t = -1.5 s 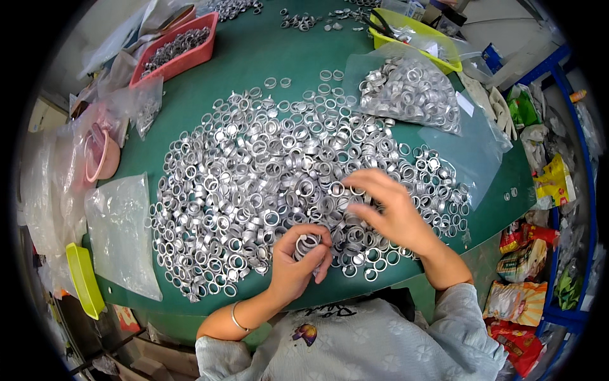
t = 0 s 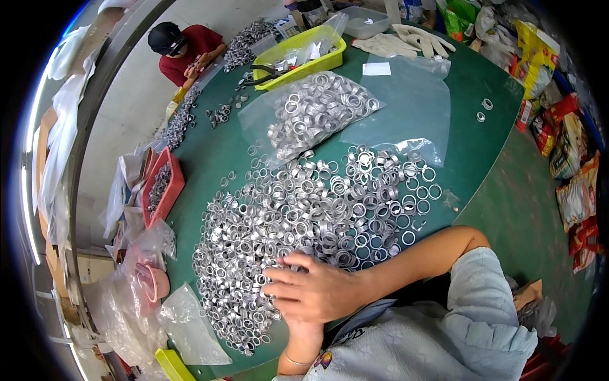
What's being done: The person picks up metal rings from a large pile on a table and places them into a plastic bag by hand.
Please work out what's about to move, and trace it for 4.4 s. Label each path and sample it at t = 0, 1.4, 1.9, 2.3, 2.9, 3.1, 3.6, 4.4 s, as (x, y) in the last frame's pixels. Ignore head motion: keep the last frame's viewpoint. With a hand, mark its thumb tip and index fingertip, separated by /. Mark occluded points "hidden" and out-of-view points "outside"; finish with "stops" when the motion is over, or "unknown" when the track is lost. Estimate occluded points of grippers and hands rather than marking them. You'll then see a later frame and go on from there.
handful of metal rings: hidden (312, 273) (278, 269) (288, 275) (310, 307) (309, 305) (301, 279) (304, 338)
metal ring: hidden (334, 202) (274, 253) (292, 268) hidden hidden hidden hidden
left hand: (273, 261)/(281, 252) (302, 252)/(312, 233) (270, 262)/(286, 246) (300, 277)/(294, 259) (307, 321)/(306, 298) (301, 321)/(308, 295) (308, 288)/(313, 274) (327, 348)/(304, 322)
right hand: (293, 316)/(281, 302) (344, 212)/(333, 193) (287, 261)/(268, 251) (299, 277)/(298, 272) (332, 309)/(318, 308) (331, 315)/(315, 306) (306, 286)/(308, 277) (325, 323)/(308, 320)

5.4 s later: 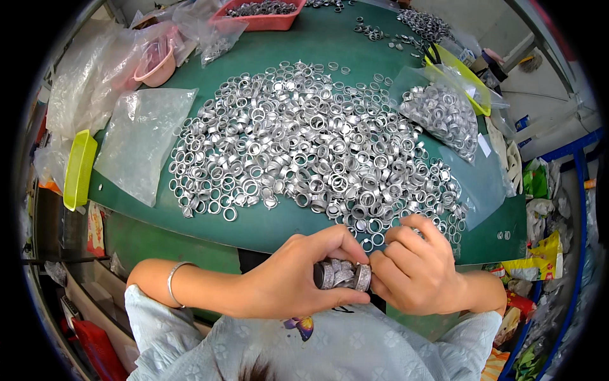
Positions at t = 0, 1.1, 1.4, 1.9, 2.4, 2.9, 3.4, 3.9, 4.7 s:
handful of metal rings: (343, 275) (342, 274) (347, 274) (351, 281) (340, 275) (365, 244) (377, 272) (371, 277) (364, 272)
metal ring: hidden hidden hidden hidden hidden (380, 238) (472, 248) (470, 239) hidden
left hand: (360, 306)/(360, 263) (358, 300)/(358, 268) (348, 288)/(356, 253) (347, 286)/(363, 258) (344, 286)/(360, 259) (373, 222)/(387, 244) (395, 257)/(399, 262) (388, 264)/(391, 269) (379, 258)/(383, 264)
right hand: (374, 275)/(379, 262) (376, 276)/(385, 273) (363, 284)/(367, 277) (356, 286)/(366, 276) (355, 283)/(361, 274) (374, 258)/(381, 227) (465, 253)/(471, 239) (470, 242)/(479, 235) (458, 194)/(464, 182)

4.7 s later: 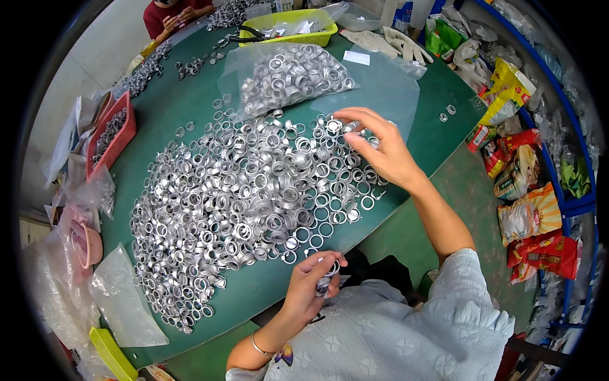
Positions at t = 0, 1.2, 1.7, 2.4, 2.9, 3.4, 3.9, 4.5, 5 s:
handful of metal rings: (326, 277) (256, 246) (212, 108) hidden hidden hidden hidden hidden hidden
left hand: (329, 257)/(338, 256) (239, 225)/(259, 213) (205, 93)/(214, 94) (243, 89)/(238, 76) (230, 94)/(219, 90) (238, 113)/(228, 122) (241, 131)/(230, 131) (239, 107)/(238, 94) (233, 89)/(231, 101)
right hand: (347, 140)/(344, 123) (343, 175)/(342, 169) (391, 165)/(391, 162) (408, 162)/(406, 160) (406, 162)/(404, 160) (310, 133)/(315, 121) (254, 113)/(264, 113) (265, 103)/(256, 97) (287, 75)/(286, 73)

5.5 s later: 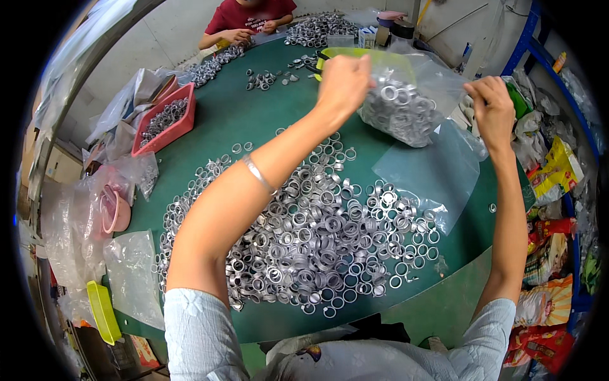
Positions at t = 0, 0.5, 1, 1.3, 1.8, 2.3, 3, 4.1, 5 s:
clear plastic bag of metal rings: (402, 103) (413, 113) (392, 157) (390, 161) stops
metal ring: hidden hidden hidden hidden hidden (302, 170) (316, 282) (335, 277) (346, 269)
left hand: (369, 56)/(364, 85) (384, 86)/(380, 118) (297, 158)/(294, 155) (300, 158)/(299, 153) (305, 154)/(304, 150) (293, 167)/(300, 171) (298, 295)/(302, 274) (269, 215)/(271, 196) (282, 216)/(278, 209)
right hand: (467, 87)/(469, 87) (473, 97)/(474, 99) (440, 165)/(443, 169) (436, 190)/(441, 191) (425, 215)/(428, 212) (413, 248)/(417, 244) (310, 290)/(307, 277) (327, 283)/(326, 273) (341, 272)/(336, 258)

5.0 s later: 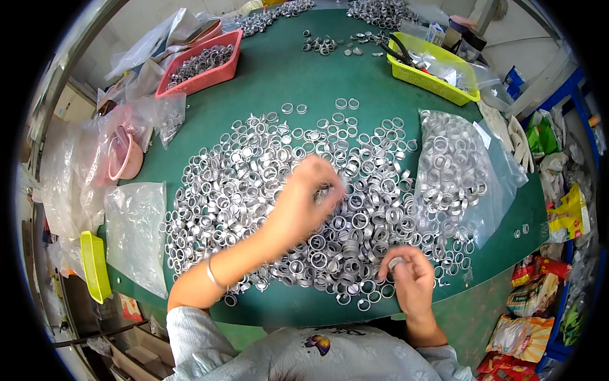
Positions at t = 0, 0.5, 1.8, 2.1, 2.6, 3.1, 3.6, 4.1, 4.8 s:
metal ring: (397, 265) (384, 279) (363, 290) (366, 305) (361, 344) (361, 338) (402, 322) (406, 307) (413, 296)
metal ring: hidden hidden (352, 285) (360, 306) (354, 346) (352, 338) (317, 315) hidden hidden
left hand: (340, 196)/(338, 188) (319, 181)/(317, 168) (345, 300)/(346, 289) (346, 323)/(351, 310) (327, 354)/(335, 346) (336, 348)/(342, 341) (326, 320)/(323, 321) (280, 228)/(281, 217) (291, 236)/(294, 221)
right hand: (391, 267)/(388, 251) (382, 247)/(379, 264) (353, 290)/(352, 278) (348, 325)/(341, 300) (339, 360)/(332, 338) (342, 354)/(338, 339) (387, 335)/(383, 334) (404, 285)/(392, 287) (409, 279)/(399, 279)

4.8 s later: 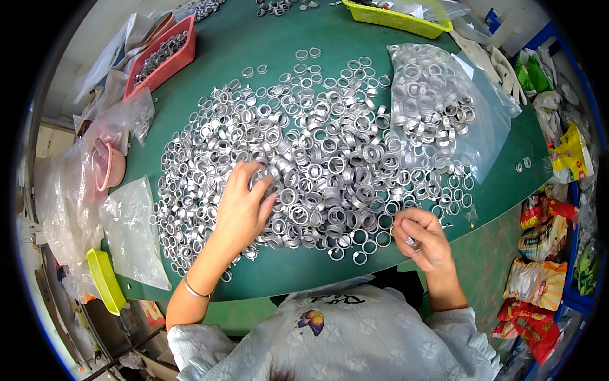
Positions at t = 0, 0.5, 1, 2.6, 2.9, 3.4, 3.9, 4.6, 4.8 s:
left hand: (272, 195)/(271, 179) (236, 215)/(236, 206) (241, 149)/(229, 122) (292, 200)/(285, 169) (300, 228)/(295, 196) (235, 178)/(225, 157) (244, 225)/(247, 201) (240, 247)/(234, 234) (240, 250)/(229, 234)
right hand: (404, 222)/(394, 224) (400, 217)/(392, 219) (398, 214)/(390, 217) (400, 212)/(392, 214) stops

